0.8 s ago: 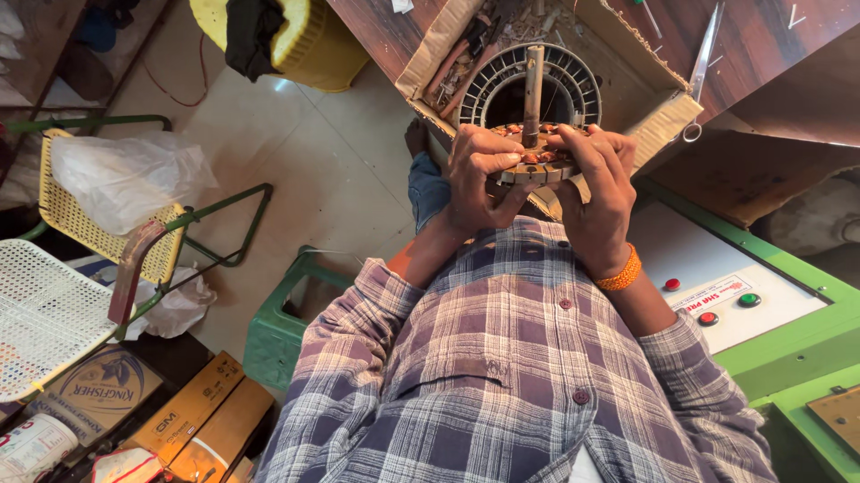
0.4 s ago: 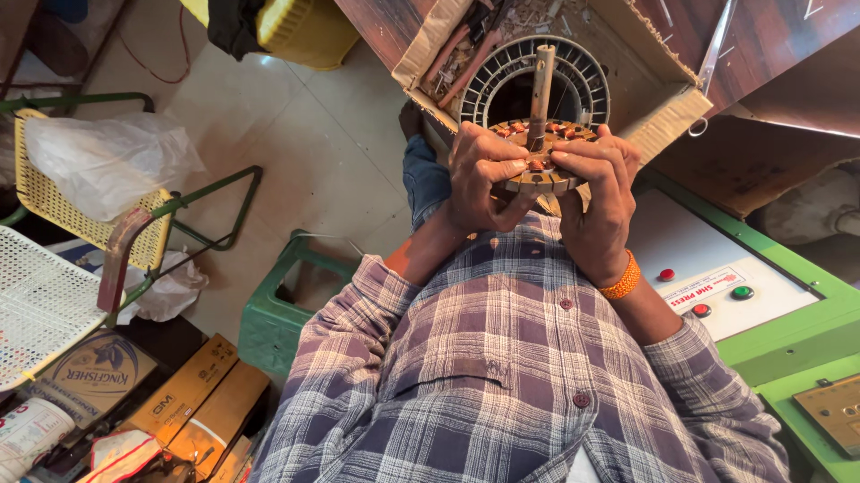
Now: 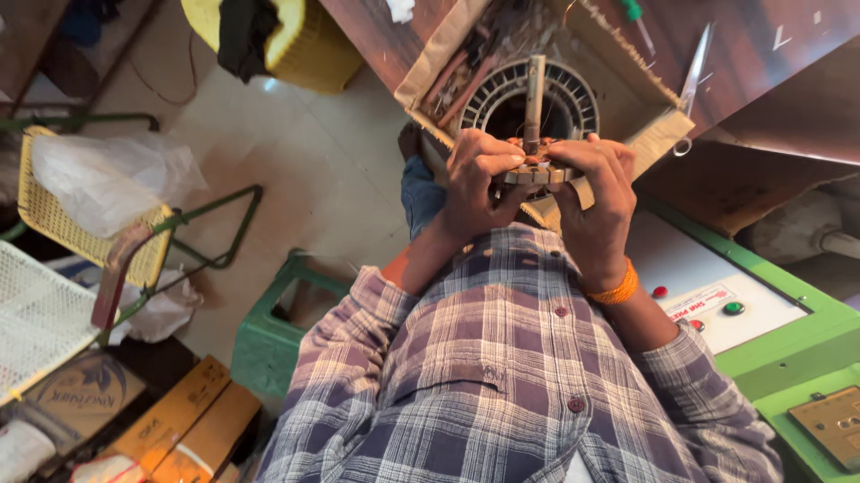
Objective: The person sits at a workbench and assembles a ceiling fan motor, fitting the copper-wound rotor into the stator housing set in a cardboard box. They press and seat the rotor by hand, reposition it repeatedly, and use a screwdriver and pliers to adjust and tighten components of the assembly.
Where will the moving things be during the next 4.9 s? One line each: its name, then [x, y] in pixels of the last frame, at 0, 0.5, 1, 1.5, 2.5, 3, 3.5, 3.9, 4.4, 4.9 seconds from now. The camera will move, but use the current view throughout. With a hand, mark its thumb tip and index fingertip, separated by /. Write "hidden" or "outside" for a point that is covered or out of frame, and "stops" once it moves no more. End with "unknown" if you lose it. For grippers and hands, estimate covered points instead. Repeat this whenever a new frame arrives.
copper-wound rotor with shaft: [533, 161] [532, 132] [540, 131] [536, 130] [533, 128] [538, 130] [542, 128] [545, 129] [547, 124] [533, 134]
green-handled screwdriver: [636, 16] [636, 16] [636, 16] [636, 16] [636, 16] [636, 16] outside [829, 37] [814, 113] [712, 108]
left hand: [546, 175]/[521, 152] [522, 145]/[513, 113] [536, 153]/[538, 106] [544, 146]/[545, 106] [539, 141]/[540, 114] [538, 149]/[532, 117] [541, 144]/[537, 111] [545, 146]/[546, 107] [576, 137]/[590, 78] [526, 186]/[507, 140]
right hand: [544, 178]/[563, 149] [718, 113]/[707, 116] [641, 137]/[648, 130] [574, 154]/[564, 139] [564, 147]/[554, 141] [723, 28]/[700, 13] outside [715, 126]/[739, 110] [797, 153]/[783, 131] [631, 163]/[724, 125]

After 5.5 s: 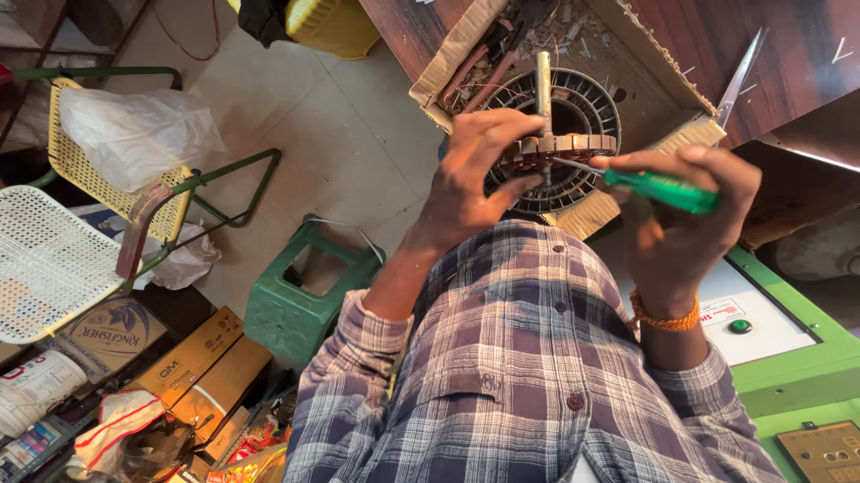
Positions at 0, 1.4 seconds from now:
green-handled screwdriver: [632, 181] [599, 221]
left hand: [533, 183]/[527, 125] [542, 164]/[560, 123]
right hand: [613, 175]/[688, 155] [575, 204]/[618, 214]

